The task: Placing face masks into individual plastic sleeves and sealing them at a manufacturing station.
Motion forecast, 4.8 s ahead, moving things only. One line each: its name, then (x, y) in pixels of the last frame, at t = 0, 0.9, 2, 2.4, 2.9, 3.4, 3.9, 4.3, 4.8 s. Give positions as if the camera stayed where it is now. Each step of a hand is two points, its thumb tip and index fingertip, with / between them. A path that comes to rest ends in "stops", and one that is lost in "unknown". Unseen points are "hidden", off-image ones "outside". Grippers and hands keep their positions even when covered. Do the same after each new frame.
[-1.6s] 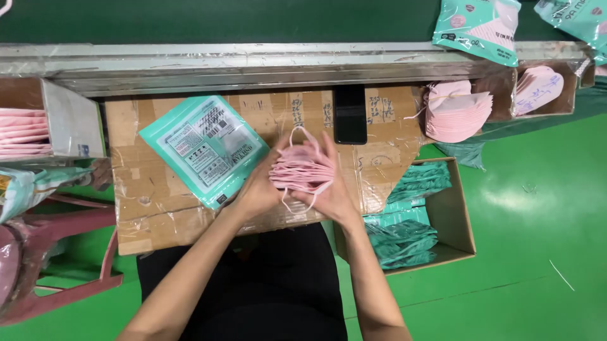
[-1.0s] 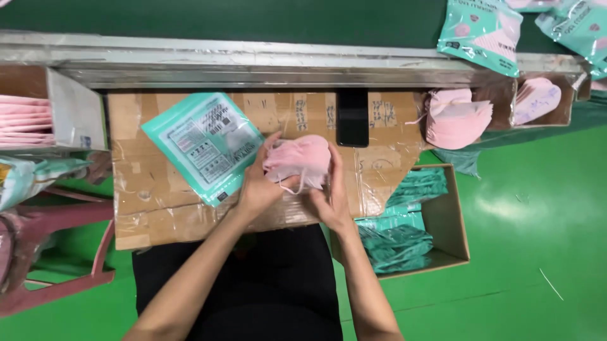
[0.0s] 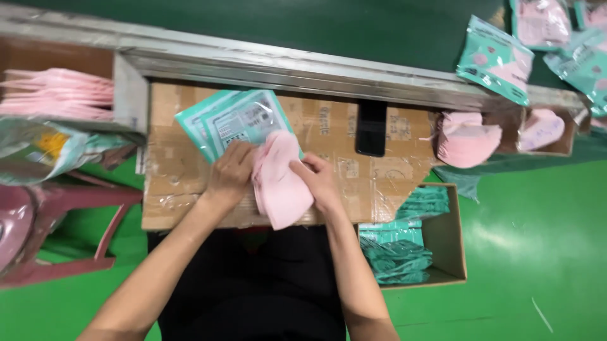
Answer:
stack of pink face masks: (282, 180) (266, 164) (293, 211) (292, 210) (318, 181) hidden hidden hidden hidden
teal plastic mask pouch: (237, 128) (222, 133) (299, 204) (295, 204) (326, 176) hidden hidden hidden hidden
stack of pink face masks: hidden hidden hidden hidden outside (325, 76) (323, 178) (322, 181) (279, 177)
left hand: (256, 162)/(259, 151) (250, 169)/(244, 161) (266, 182)/(266, 172) (283, 194)/(283, 186) (284, 106)/(266, 65) (317, 93)/(333, 80) (314, 205)/(298, 142) (309, 194)/(294, 153) (265, 171)/(265, 151)
right hand: (292, 165)/(290, 163) (280, 195)/(273, 187) (343, 178)/(342, 173) (321, 188)/(321, 187) (345, 183)/(352, 169) (383, 151)/(408, 125) (313, 199)/(333, 164) (329, 195)/(329, 187) (292, 168)/(293, 158)

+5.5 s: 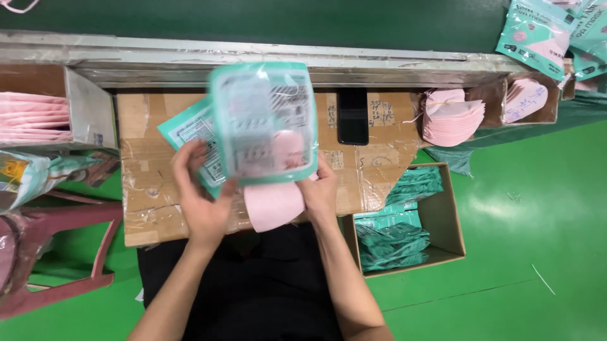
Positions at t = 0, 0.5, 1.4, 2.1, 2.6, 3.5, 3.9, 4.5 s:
stack of pink face masks: (278, 185) (261, 153) (277, 219) (269, 224) hidden hidden hidden hidden
teal plastic mask pouch: (263, 123) (217, 142) (254, 234) (237, 248) (604, 48) hidden hidden hidden
stack of pink face masks: hidden outside outside outside outside (293, 167) (293, 161) (263, 178)
teal plastic mask pouch: (194, 137) (194, 137) (194, 137) (194, 137) (194, 137) (194, 137) (194, 137) (214, 133)
left hand: (239, 178)/(209, 157) (252, 172)/(245, 163) (246, 192)/(240, 181) (261, 203)/(257, 198) (198, 15)/outside (288, 194)/(269, 131) (291, 182)/(273, 142) (247, 173)/(248, 158)
right hand: (287, 169)/(290, 160) (278, 180)/(269, 176) (327, 170)/(326, 161) (293, 189)/(296, 180) (491, 123)/(478, 99) (295, 181)/(313, 143) (306, 178)/(317, 148) (277, 166)/(282, 155)

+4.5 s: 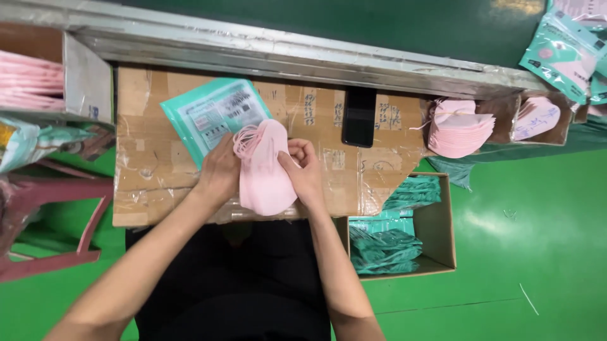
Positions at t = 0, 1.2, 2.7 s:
stack of pink face masks: (266, 169) (275, 128) (276, 208)
teal plastic mask pouch: (216, 118) (257, 114) (274, 196)
left hand: (248, 162)/(250, 146) (269, 176)/(270, 166) (274, 193)/(273, 181)
right hand: (280, 155)/(286, 144) (294, 165)/(286, 158) (297, 189)/(295, 181)

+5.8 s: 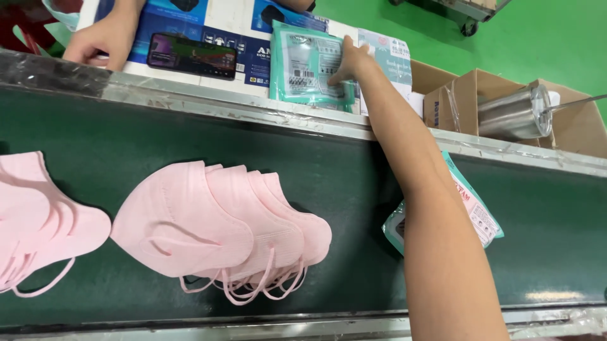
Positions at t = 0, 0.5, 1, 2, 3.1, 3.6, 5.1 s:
bundle of empty teal pouches: (311, 66) (302, 76) (462, 2) hidden outside hidden hidden
stack of pink face masks: (38, 220) (38, 220) (38, 220) (38, 220) (38, 220) (178, 138) outside
right hand: (329, 84)/(352, 39) (330, 78)/(327, 54) (480, 49)/(487, 13) outside outside outside outside

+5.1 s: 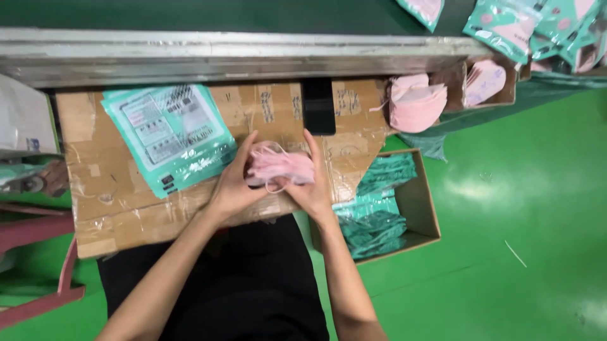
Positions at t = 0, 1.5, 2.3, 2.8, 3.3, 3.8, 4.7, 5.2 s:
stack of pink face masks: (281, 168) (235, 164) (218, 141) (227, 193) (229, 201) (230, 188) (233, 181) (244, 183)
teal plastic mask pouch: (173, 139) (209, 107) (223, 135) (232, 182) (233, 190) (233, 180) (238, 174) (241, 172)
left hand: (281, 193)/(256, 131) (199, 166)/(177, 147) (259, 214)/(257, 204) (190, 164)/(186, 150) (206, 173)/(203, 162) (219, 182)/(217, 170) (223, 174)/(225, 169) (243, 163)/(238, 157)
right hand: (274, 182)/(307, 130) (250, 154)/(255, 141) (259, 173)/(256, 162) (286, 158)/(287, 153) (269, 166)/(274, 172) (258, 184)/(262, 174) (258, 185)/(259, 173) (259, 180)/(258, 168)

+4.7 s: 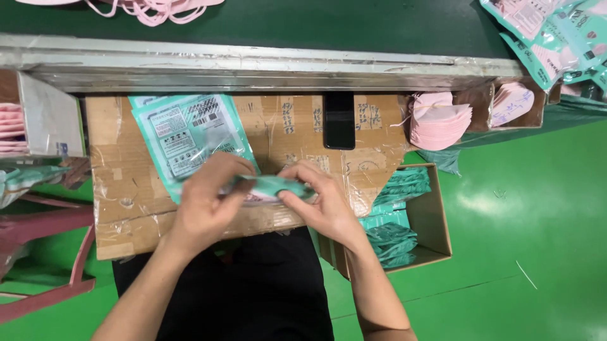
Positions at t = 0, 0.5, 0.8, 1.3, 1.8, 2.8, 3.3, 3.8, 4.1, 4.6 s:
stack of pink face masks: (264, 196) (277, 197) (487, 67) outside stops
teal plastic mask pouch: (268, 189) (274, 185) (487, 67) outside stops
stack of pink face masks: (133, 7) (133, 7) (133, 7) (305, 54) (304, 165) (223, 168) (225, 168) (220, 141) (229, 115) (215, 201)
teal plastic mask pouch: (194, 144) (194, 144) (194, 144) (194, 144) (194, 144) (150, 119) (110, 106) (111, 100) (189, 115) (137, 209)
left hand: (247, 184)/(250, 178) (266, 172)/(262, 166) (214, 43)/outside (305, 107)/(327, 85) (297, 188)/(283, 123) (204, 159)/(208, 148) (229, 176)/(222, 167) (216, 154)/(204, 141) (276, 201)/(280, 190) (203, 165)/(206, 151)
right hand: (280, 195)/(282, 183) (279, 189)/(279, 177) (491, 120)/(507, 107) (349, 135)/(374, 96) (296, 181)/(328, 134) (246, 147)/(252, 133) (254, 153)/(259, 143) (251, 169)/(243, 158) (265, 160)/(264, 157) (302, 155)/(315, 130)

